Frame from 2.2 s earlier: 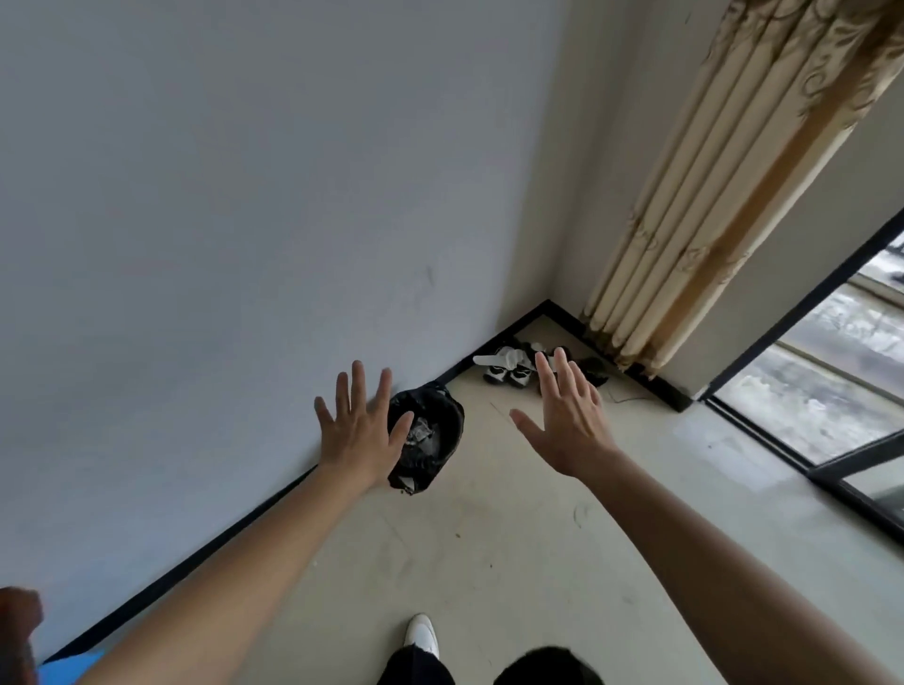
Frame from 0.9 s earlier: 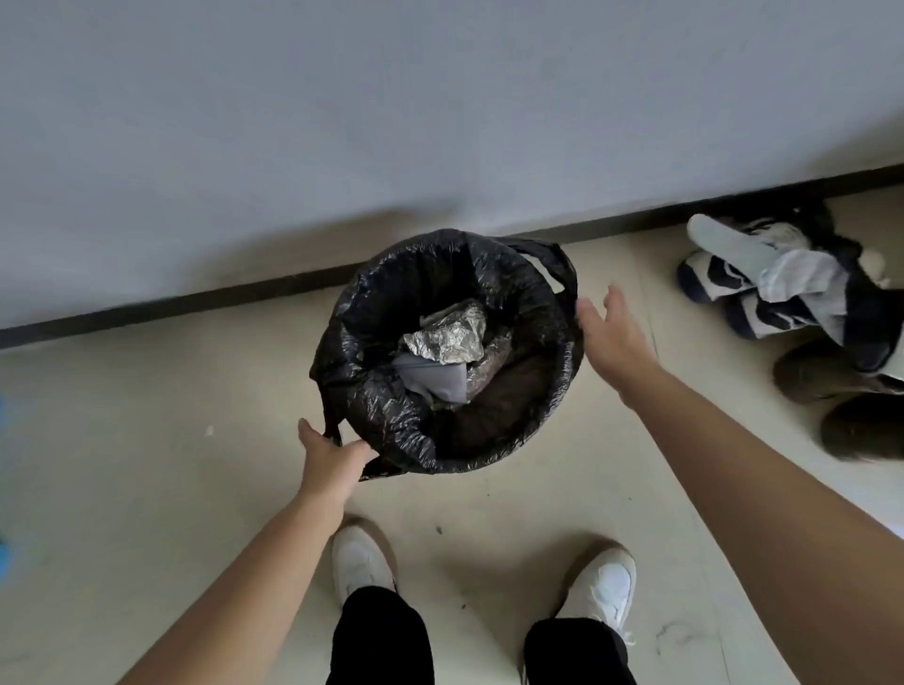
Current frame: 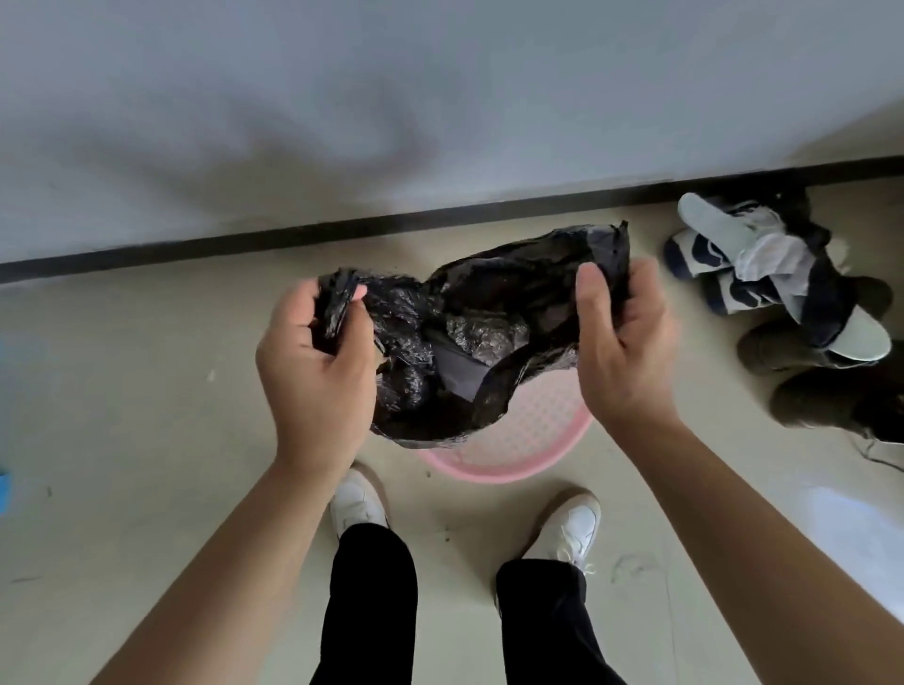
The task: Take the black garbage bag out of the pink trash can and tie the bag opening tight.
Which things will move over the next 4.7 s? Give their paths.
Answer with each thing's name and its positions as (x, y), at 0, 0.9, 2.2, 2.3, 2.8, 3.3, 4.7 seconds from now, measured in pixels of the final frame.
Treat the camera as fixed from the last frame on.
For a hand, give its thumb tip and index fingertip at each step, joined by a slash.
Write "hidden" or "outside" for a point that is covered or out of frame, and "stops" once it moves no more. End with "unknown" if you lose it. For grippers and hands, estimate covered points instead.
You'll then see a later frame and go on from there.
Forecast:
black garbage bag: (466, 339) (463, 339) outside outside (498, 614) (489, 600) (495, 635)
left hand: (355, 301)/(357, 315) (409, 432)/(339, 377) (389, 656)/outside outside (471, 561)/(469, 570) (484, 550)/(485, 579) (498, 572)/(489, 611)
right hand: (591, 266)/(598, 300) (522, 367)/(557, 303) outside outside (574, 624)/(576, 635) (493, 607)/(512, 622) (550, 554)/(542, 541)

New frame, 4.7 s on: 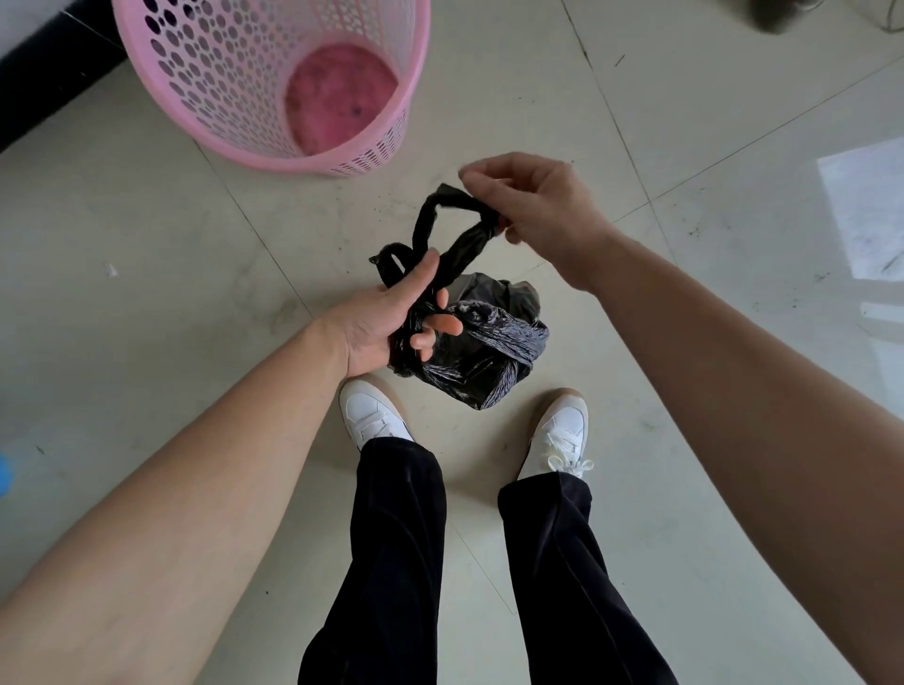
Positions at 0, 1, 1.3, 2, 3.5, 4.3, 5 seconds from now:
black garbage bag: (469, 336) (425, 301) (429, 312) (439, 291) (454, 304) (437, 311) (454, 313)
left hand: (432, 250)/(442, 300) (410, 249)/(416, 283) (330, 256)/(357, 279) (263, 320)/(296, 334) (374, 232)/(395, 232) (450, 270)/(447, 289) (416, 269)/(426, 275)
right hand: (468, 174)/(462, 178) (460, 328)/(469, 310) (456, 350)/(456, 343) (592, 256)/(580, 280) (495, 255)/(494, 248) (460, 210)/(464, 202) (516, 261)/(499, 258)

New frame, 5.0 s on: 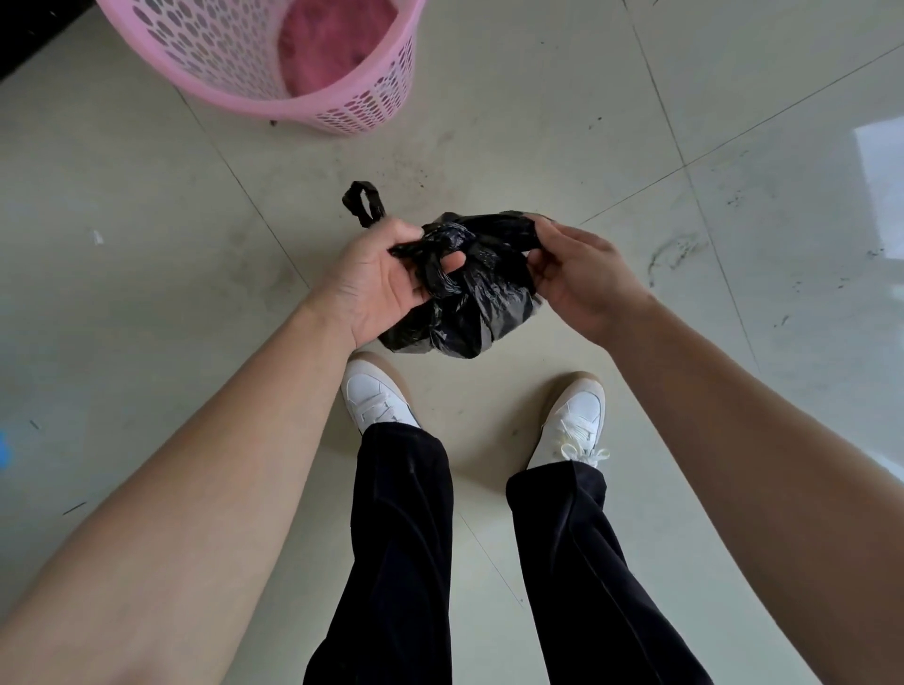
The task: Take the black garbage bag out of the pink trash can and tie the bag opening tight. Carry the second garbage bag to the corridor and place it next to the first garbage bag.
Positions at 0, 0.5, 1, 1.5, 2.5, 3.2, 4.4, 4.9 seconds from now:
black garbage bag: (463, 285) (469, 217) (464, 284) (461, 266) (450, 252) (417, 247) hidden hidden
left hand: (420, 233)/(432, 239) (437, 259)/(388, 228) (393, 213)/(377, 196) (415, 220)/(408, 215) (437, 244)/(426, 240) (389, 278)/(351, 284) unknown
right hand: (535, 226)/(515, 222) (521, 298)/(519, 292) (474, 271)/(454, 245) (468, 278)/(464, 249) (458, 243)/(444, 225) (526, 317)/(540, 217) unknown

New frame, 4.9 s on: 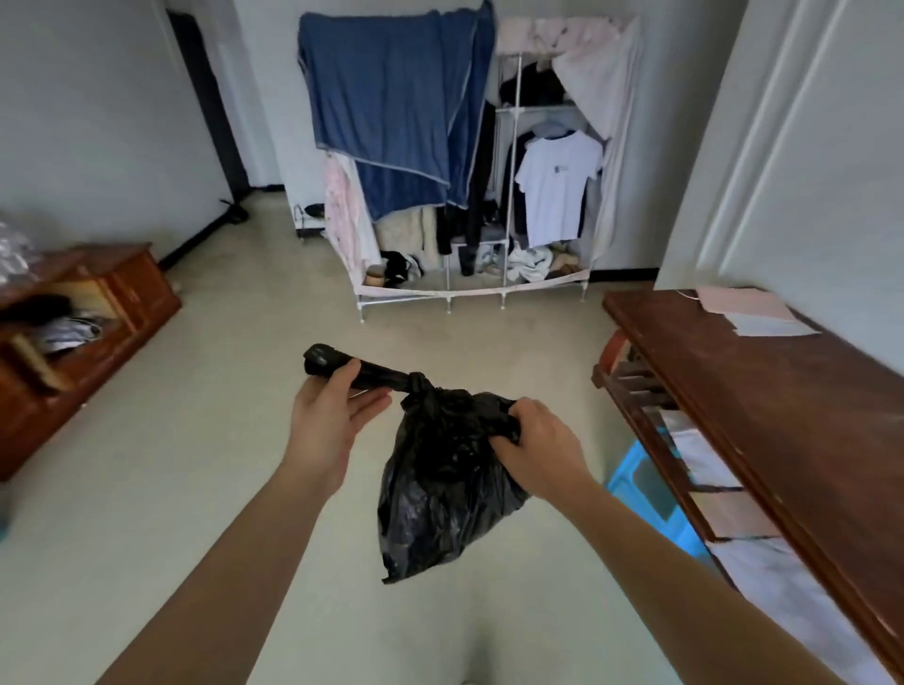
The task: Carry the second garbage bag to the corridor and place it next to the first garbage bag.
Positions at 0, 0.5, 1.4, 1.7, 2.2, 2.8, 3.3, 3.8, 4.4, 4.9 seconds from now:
black garbage bag: (445, 473) (297, 269) (242, 174) (227, 164) (204, 153) (199, 142) (186, 134) (198, 131) (198, 129) (213, 135)
left hand: (355, 367)/(363, 370) (222, 222)/(229, 230) (207, 155)/(211, 154) (195, 148)/(198, 146) (178, 143)/(179, 140) (176, 134)/(177, 133) (169, 126)/(170, 126) (179, 123)/(181, 123) (182, 124)/(180, 120) (198, 128)/(200, 126)
right hand: (496, 433)/(510, 424) (328, 263)/(336, 259) (261, 178)/(266, 177) (244, 166)/(249, 167) (221, 153)/(224, 153) (212, 143)/(215, 143) (200, 135)/(202, 133) (209, 133)/(209, 131) (208, 131)/(209, 130) (223, 139)/(224, 139)

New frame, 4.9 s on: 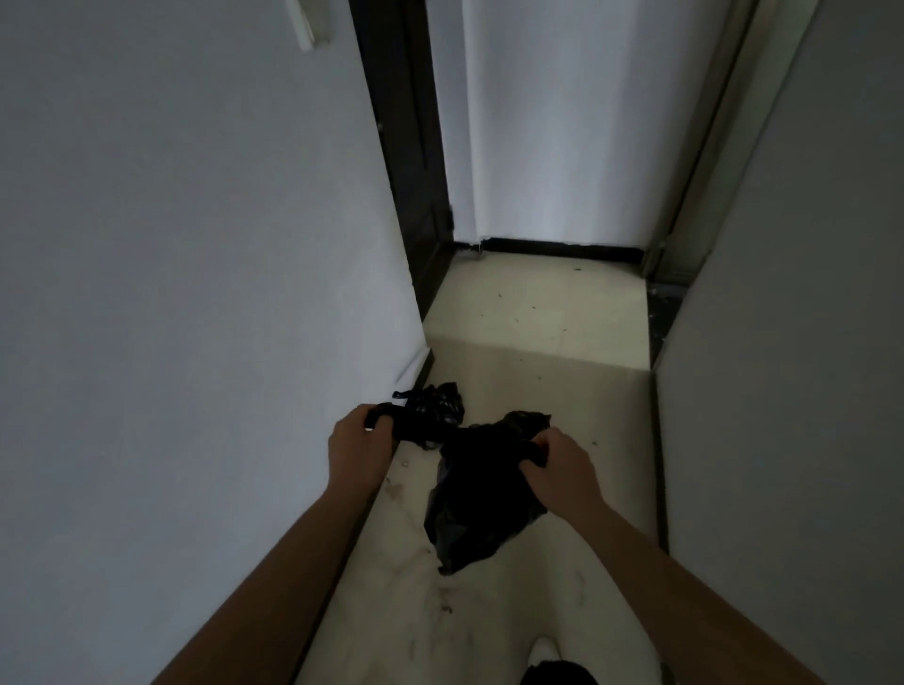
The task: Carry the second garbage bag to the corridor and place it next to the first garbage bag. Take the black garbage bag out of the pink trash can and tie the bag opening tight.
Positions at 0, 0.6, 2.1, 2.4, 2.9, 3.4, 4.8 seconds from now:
black garbage bag: (482, 487) (434, 368) (418, 433) (418, 433) hidden hidden hidden
left hand: (387, 416)/(400, 407) (366, 342)/(377, 333) (414, 267)/(406, 260) (492, 195)/(487, 170) outside unknown
right hand: (525, 457)/(531, 452) (463, 364)/(469, 360) (467, 276)/(476, 266) (555, 217)/(580, 200) outside unknown

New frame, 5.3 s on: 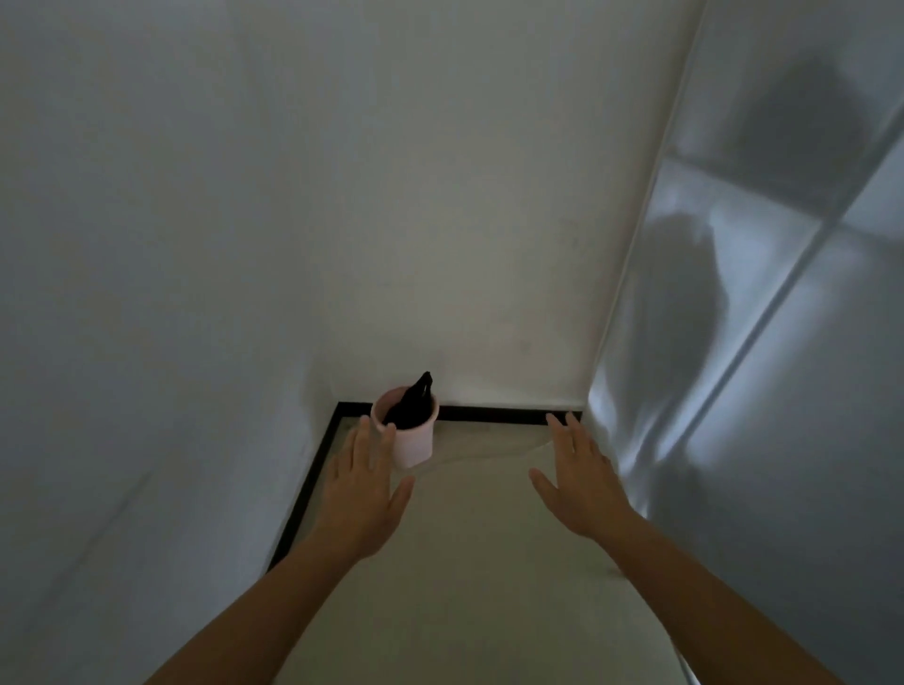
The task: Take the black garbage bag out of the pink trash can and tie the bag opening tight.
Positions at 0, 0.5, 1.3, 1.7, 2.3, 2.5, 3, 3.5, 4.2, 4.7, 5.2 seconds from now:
black garbage bag: (411, 405) (411, 405) (411, 405) (415, 396) (403, 379) (400, 359) (417, 368) (445, 420) (439, 486) (430, 493) (444, 509)
left hand: (412, 474)/(386, 442) (439, 317)/(411, 305) (387, 333)/(376, 334) (407, 390)/(401, 371) (378, 369)/(379, 369) (372, 351)/(369, 358) (374, 359)/(365, 364) (402, 418)/(398, 421) (431, 489)/(401, 486) (412, 481)/(408, 483) (429, 477)/(432, 486)
right hand: (532, 467)/(554, 413) (495, 316)/(506, 283) (430, 335)/(443, 321) (425, 386)/(430, 381) (424, 361)/(426, 362) (426, 336)/(427, 335) (451, 327)/(450, 331) (469, 379)/(467, 384) (458, 495)/(463, 462) (445, 490)/(445, 486) (447, 497)/(452, 498)

